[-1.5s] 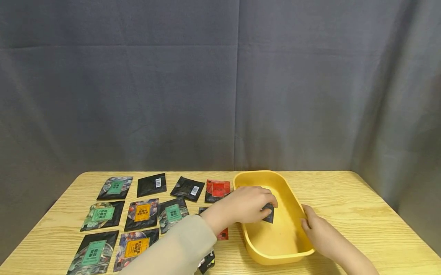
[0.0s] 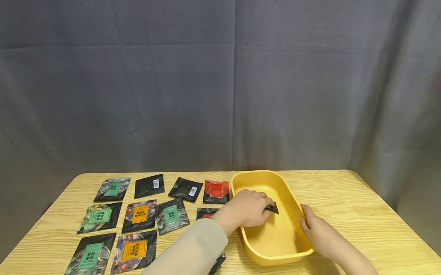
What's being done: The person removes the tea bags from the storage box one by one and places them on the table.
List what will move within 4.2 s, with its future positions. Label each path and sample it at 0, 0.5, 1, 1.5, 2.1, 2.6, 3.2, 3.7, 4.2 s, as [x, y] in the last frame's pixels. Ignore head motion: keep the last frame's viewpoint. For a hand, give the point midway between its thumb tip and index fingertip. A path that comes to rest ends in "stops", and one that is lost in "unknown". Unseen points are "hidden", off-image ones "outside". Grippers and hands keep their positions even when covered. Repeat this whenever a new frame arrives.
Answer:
black and red tea bag packet: [266, 206] [265, 203] [266, 202] [265, 197] [251, 186] [244, 192] [211, 203] [196, 217] [186, 237]
left hand: [268, 204] [264, 199] [264, 197] [265, 191] [250, 183] [243, 187] [214, 199] [201, 207] [193, 222]

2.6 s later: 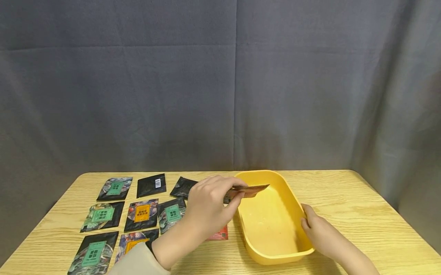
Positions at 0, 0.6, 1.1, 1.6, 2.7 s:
black and red tea bag packet: [245, 191] [213, 201] [197, 216] [188, 235] hidden
left hand: [244, 186] [216, 198] [202, 207] [195, 221] unknown

